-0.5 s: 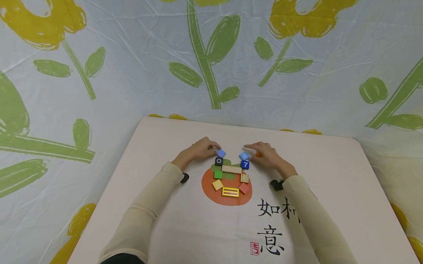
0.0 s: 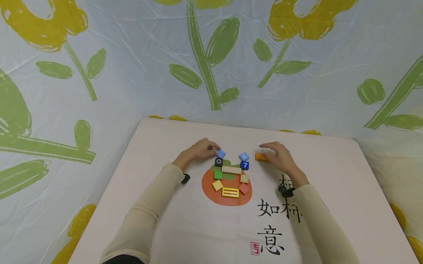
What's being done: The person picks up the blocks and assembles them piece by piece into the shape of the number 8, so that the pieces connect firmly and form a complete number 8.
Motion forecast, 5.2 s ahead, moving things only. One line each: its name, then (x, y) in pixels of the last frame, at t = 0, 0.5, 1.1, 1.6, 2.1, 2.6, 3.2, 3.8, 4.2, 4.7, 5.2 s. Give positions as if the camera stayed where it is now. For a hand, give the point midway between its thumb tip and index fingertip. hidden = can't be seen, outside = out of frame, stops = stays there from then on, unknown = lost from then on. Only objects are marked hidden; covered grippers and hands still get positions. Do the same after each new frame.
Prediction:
orange rectangular block: (262, 157) (262, 157) (263, 157) (263, 157) (263, 157) (252, 151) (238, 150) (232, 151) stops
right hand: (263, 150) (267, 153) (269, 158) (269, 158) (268, 159) (258, 153) (243, 151) (238, 152) stops

